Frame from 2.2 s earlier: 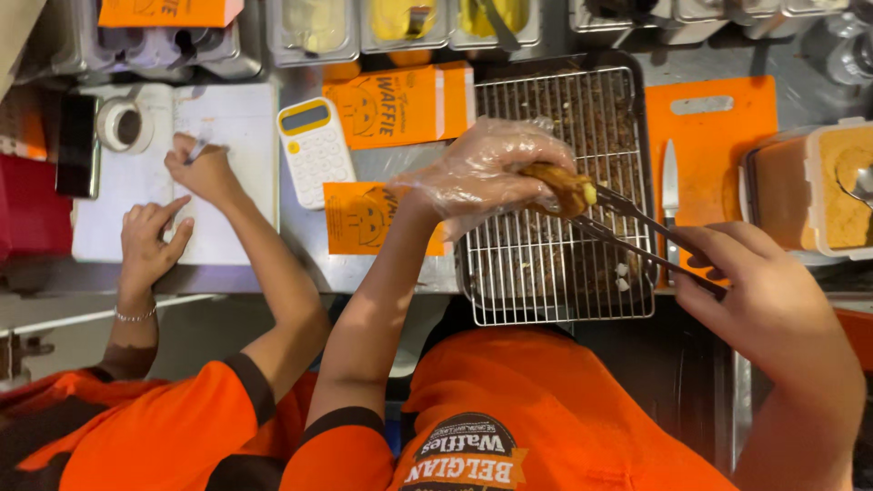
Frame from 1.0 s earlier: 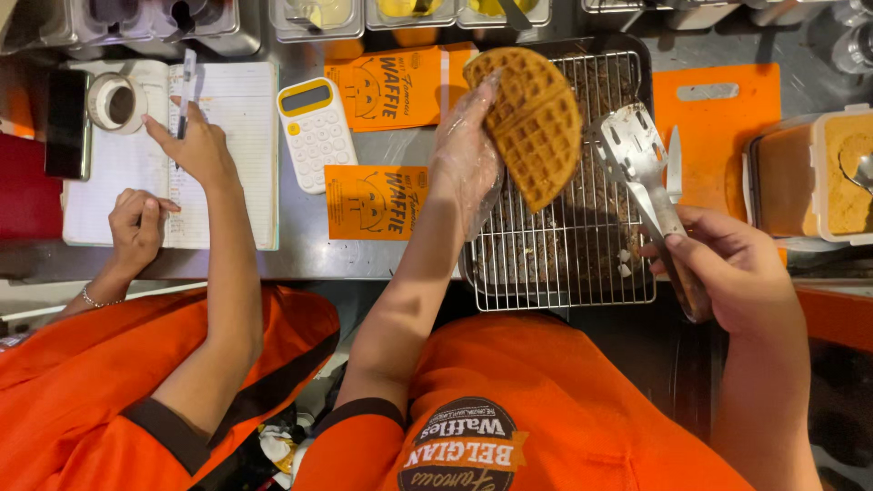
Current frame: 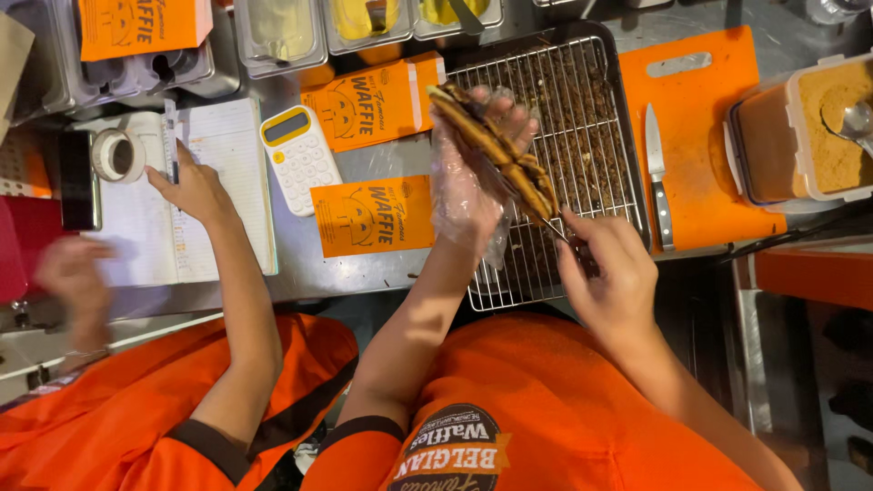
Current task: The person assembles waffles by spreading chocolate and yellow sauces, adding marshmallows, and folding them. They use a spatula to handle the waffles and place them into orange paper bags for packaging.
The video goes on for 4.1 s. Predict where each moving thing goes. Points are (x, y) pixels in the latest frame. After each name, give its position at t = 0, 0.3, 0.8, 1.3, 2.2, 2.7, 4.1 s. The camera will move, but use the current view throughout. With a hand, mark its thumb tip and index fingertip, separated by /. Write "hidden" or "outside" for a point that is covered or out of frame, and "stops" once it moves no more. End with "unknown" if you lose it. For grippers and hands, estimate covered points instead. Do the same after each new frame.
folded half-moon waffle: (494, 147) (484, 158) (485, 159) (528, 194) (578, 170) (602, 166) (570, 218)
metal tongs: (557, 229) (555, 236) (558, 235) (585, 233) (602, 224) (621, 224) (590, 256)
orange paper waffle bag: (374, 215) (374, 215) (374, 215) (374, 215) (408, 211) (424, 201) (446, 183)
left hand: (441, 115)/(485, 100) (437, 125)/(473, 120) (434, 124)/(468, 119) (524, 192)/(537, 168) (368, 171)/(343, 168) (500, 181)/(446, 165) (438, 197)/(449, 188)
right hand: (563, 243)/(571, 212) (559, 248)/(567, 210) (562, 248)/(570, 213) (600, 259)/(596, 220) (624, 253)/(626, 232) (642, 253)/(643, 230) (621, 287)/(621, 262)

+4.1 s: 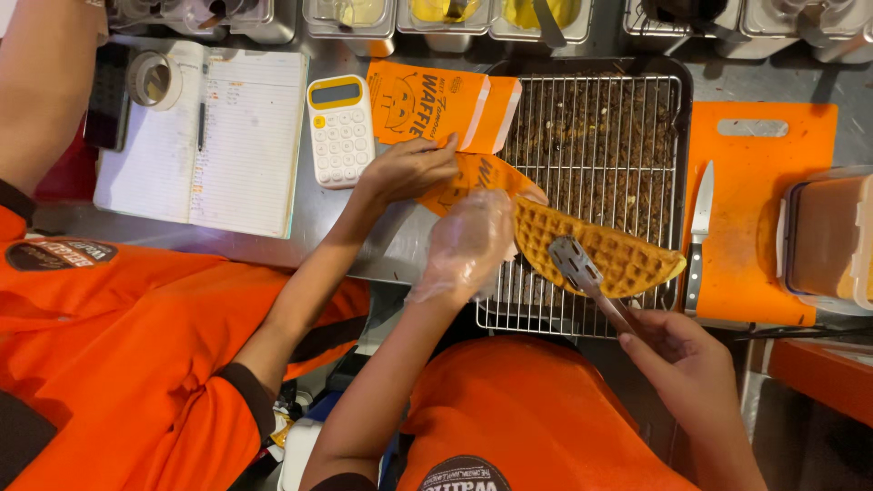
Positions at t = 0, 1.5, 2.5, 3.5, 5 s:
folded half-moon waffle: (595, 256) (526, 214) hidden hidden hidden
metal tongs: (604, 300) (669, 288) outside outside (555, 276)
orange paper waffle bag: (480, 188) (514, 245) hidden hidden hidden
left hand: (468, 200)/(482, 195) (500, 204)/(481, 206) outside outside (580, 288)/(571, 282)
right hand: (628, 339)/(634, 314) (689, 331)/(688, 314) outside outside unknown

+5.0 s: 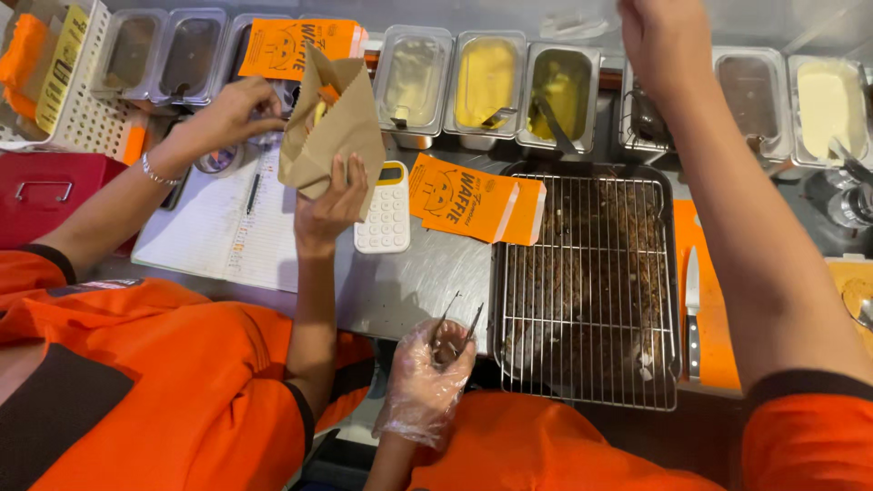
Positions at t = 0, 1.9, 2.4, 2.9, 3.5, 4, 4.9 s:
metal tongs: (452, 336) (451, 326) (455, 324) (467, 335) (512, 350) (645, 350) (581, 206)
left hand: (472, 346)/(465, 340) (486, 332)/(476, 326) (494, 323)/(486, 315) (485, 346)/(474, 334) (496, 387)/(486, 363) (621, 397)/(612, 371) (515, 348)/(556, 364)

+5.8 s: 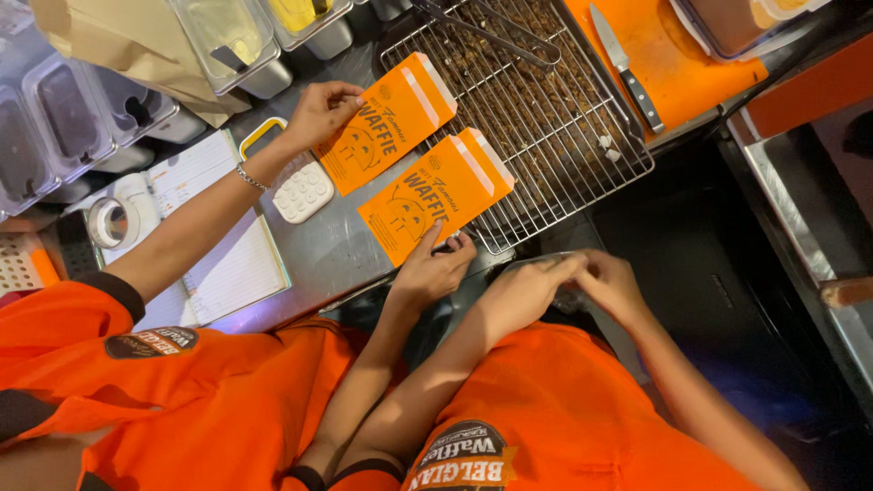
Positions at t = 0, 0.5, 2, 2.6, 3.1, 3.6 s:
left hand: (558, 284)/(585, 261) (556, 242)/(551, 229) (592, 209)/(602, 219) (499, 183)/(555, 194) (436, 174)/(506, 172) (423, 175)/(494, 166)
right hand: (575, 263)/(572, 244) (552, 209)/(557, 205) (595, 246)/(615, 204) (536, 250)/(530, 259) (501, 250)/(497, 274) (487, 238)/(489, 254)

